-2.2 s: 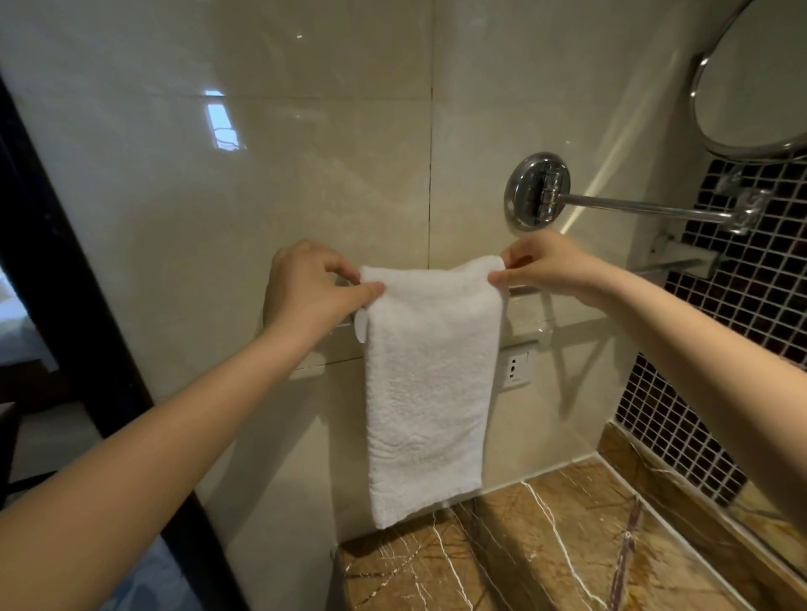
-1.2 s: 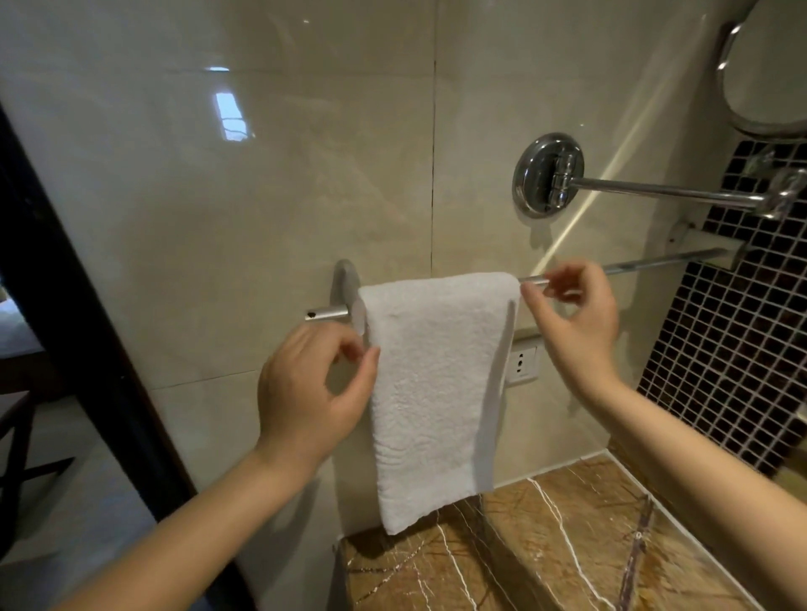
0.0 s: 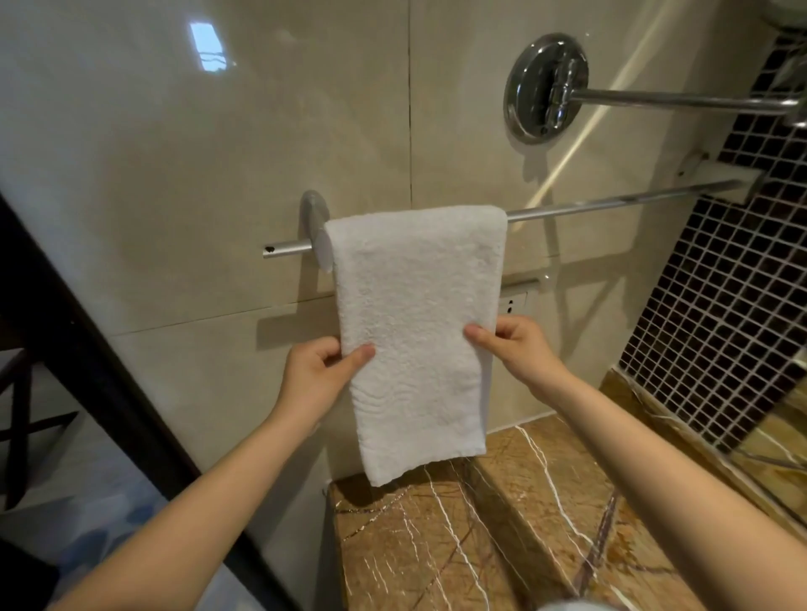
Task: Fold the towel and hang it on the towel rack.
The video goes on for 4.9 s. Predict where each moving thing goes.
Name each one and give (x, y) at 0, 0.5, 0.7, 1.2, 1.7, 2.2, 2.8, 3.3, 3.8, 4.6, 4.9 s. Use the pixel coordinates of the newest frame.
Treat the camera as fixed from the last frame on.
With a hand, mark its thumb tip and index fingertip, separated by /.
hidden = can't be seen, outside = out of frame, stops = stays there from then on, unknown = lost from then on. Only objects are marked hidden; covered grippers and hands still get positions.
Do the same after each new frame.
white hand towel: (417, 338) (419, 336) (420, 338) (420, 335) (421, 336) (420, 333) (419, 332) (422, 328) (426, 332) (434, 333) (455, 325)
left hand: (369, 348)/(367, 354) (373, 382)/(358, 394) (384, 415)/(379, 409) (387, 461)/(379, 451) (397, 484)/(390, 469) (390, 481)/(384, 468) (390, 488)/(373, 469) (395, 488)/(384, 477) (333, 353)/(346, 334) (369, 248)/(388, 239) (400, 243)/(420, 234)
right hand: (465, 325)/(468, 344) (461, 369)/(465, 382) (461, 404)/(459, 393) (454, 446)/(458, 438) (454, 452)/(454, 438) (459, 454)/(460, 445) (466, 454)/(470, 440) (399, 489)/(395, 474) (372, 475)/(369, 464) (391, 461)/(387, 470) (419, 456)/(412, 464)

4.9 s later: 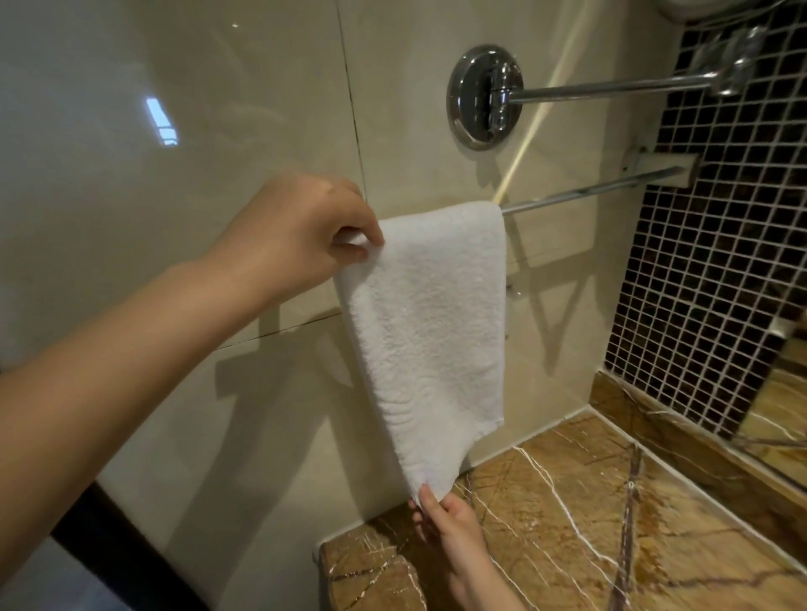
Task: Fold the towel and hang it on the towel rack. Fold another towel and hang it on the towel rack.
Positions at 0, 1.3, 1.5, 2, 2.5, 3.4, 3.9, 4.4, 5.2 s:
white hand towel: (431, 338) (516, 303) (524, 295) (553, 290) (574, 287) (592, 316) stops
left hand: (359, 254)/(379, 242) (523, 208)/(540, 196) (541, 199)/(560, 189) (581, 185)/(597, 176) (607, 180)/(621, 171) (579, 165)/(567, 140) outside unknown
right hand: (414, 493)/(409, 504) (513, 427)/(508, 437) (525, 420)/(520, 431) (552, 407)/(545, 419) (580, 405)/(577, 417) (734, 219)/(781, 155) unknown

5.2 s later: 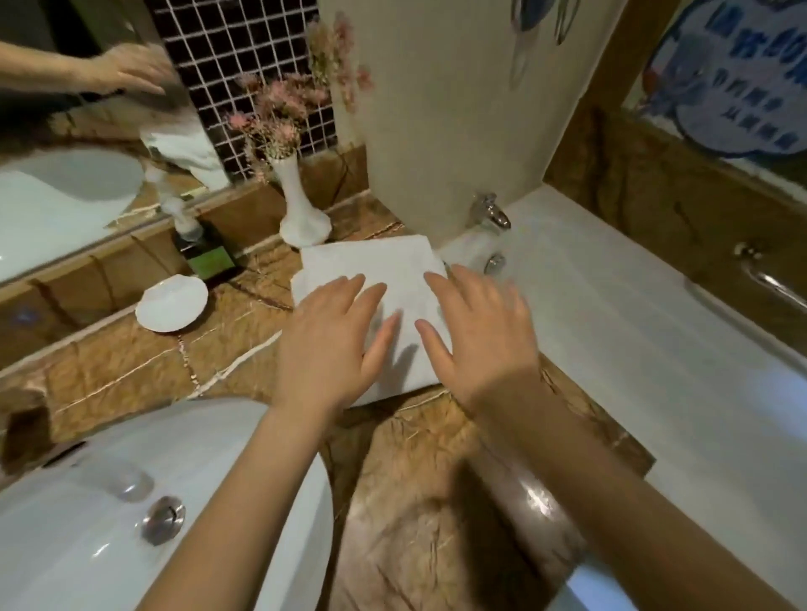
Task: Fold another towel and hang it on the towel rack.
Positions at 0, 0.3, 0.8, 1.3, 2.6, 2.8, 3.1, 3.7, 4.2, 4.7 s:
white embossed hand towel: (385, 296) (385, 296) (401, 265) (336, 264) outside outside outside outside outside outside
left hand: (393, 311)/(378, 291) (410, 387)/(379, 335) (359, 289)/(370, 256) (276, 241)/(279, 223) outside outside outside outside outside outside
right hand: (419, 315)/(432, 271) (414, 350)/(422, 316) (498, 268)/(475, 249) (398, 262)/(372, 265) outside outside outside outside outside outside

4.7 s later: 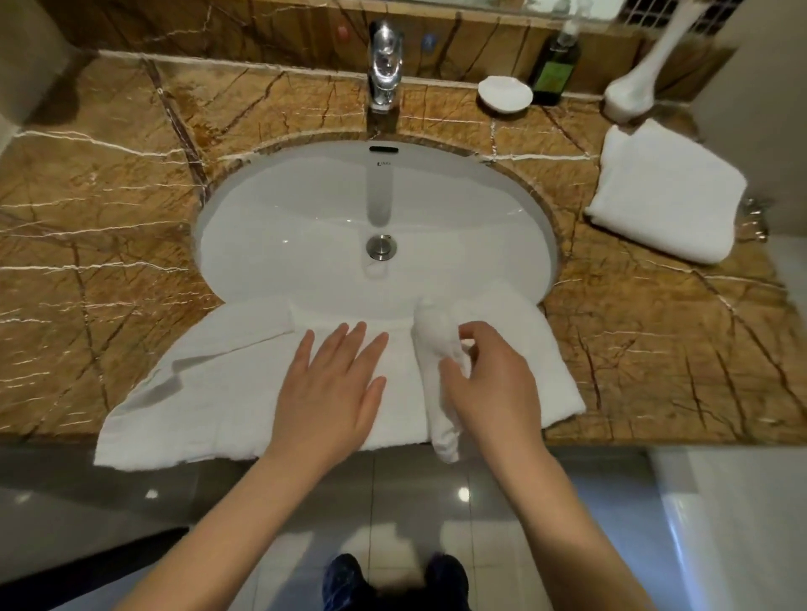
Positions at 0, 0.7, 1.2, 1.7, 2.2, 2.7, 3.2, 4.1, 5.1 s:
white embossed hand towel: (385, 378) (428, 375) (476, 372) (459, 380) (519, 395) (519, 383) (535, 383) (505, 371) (567, 386)
left hand: (375, 379)/(372, 348) (378, 380)/(373, 345) (429, 368)/(412, 335) (544, 418)/(539, 366) (562, 339)/(563, 323) (572, 312)/(559, 314) (578, 306)/(557, 316) (634, 361)/(633, 323) (739, 309)/(735, 307)
right hand: (451, 354)/(451, 334) (541, 334)/(554, 292) (639, 326)/(621, 287) (609, 368)/(596, 320) (661, 351)/(641, 325) (649, 323)/(668, 327) (659, 308)/(699, 313) (685, 378)/(691, 331) (681, 395)/(699, 350)

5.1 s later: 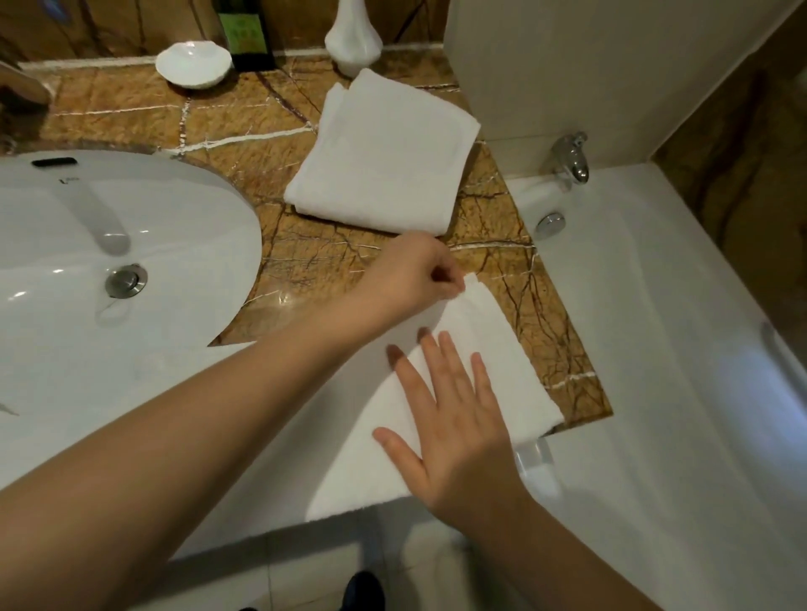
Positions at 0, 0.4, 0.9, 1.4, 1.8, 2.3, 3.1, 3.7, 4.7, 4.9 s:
white embossed hand towel: (214, 454) (236, 460) (222, 456) (235, 459) (240, 456) (210, 459) (167, 461) (157, 472) (167, 463) (160, 467)
left hand: (462, 287)/(461, 284) (412, 318)/(400, 307) (381, 321)/(368, 319) (366, 299)/(348, 298) (357, 291)/(342, 291) (323, 335)/(293, 330) (170, 388)/(158, 386) (73, 464)/(94, 455) (94, 418)/(34, 420) outside
right hand: (379, 419)/(404, 354) (465, 289)/(440, 279) (459, 288)/(464, 288) (459, 278)/(489, 288) (444, 278)/(465, 258) (428, 364)/(435, 303) (274, 347)/(263, 333) (264, 377)/(278, 364) (286, 336)/(316, 321) (284, 337)/(311, 328)

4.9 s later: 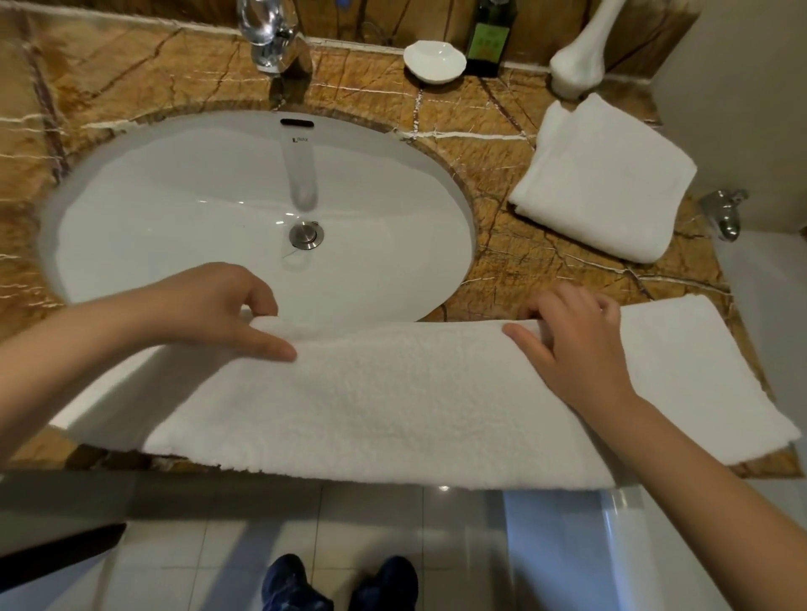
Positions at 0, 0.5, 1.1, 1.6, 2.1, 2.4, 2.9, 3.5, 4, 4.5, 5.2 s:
white embossed hand towel: (403, 403) (420, 400) (402, 417) (384, 429) (349, 432) (315, 425) (297, 437) (273, 422) (276, 423) (238, 415) (218, 397)
left hand: (297, 359)/(253, 336) (252, 368)/(264, 341) (189, 414)/(207, 360) (173, 434)/(192, 416) (131, 421)/(171, 390) (70, 432)/(140, 389) outside/(16, 417) outside/(8, 422) (13, 429)/(20, 438) outside outside
right hand: (509, 321)/(522, 319) (520, 319)/(526, 320) (440, 334)/(431, 327) (271, 323)/(283, 329) (160, 437)/(181, 406) (135, 550)/(130, 535) (180, 321)/(180, 325) (147, 307)/(152, 318) (113, 302)/(115, 305) (30, 295)/(55, 289) (119, 304)/(155, 300)

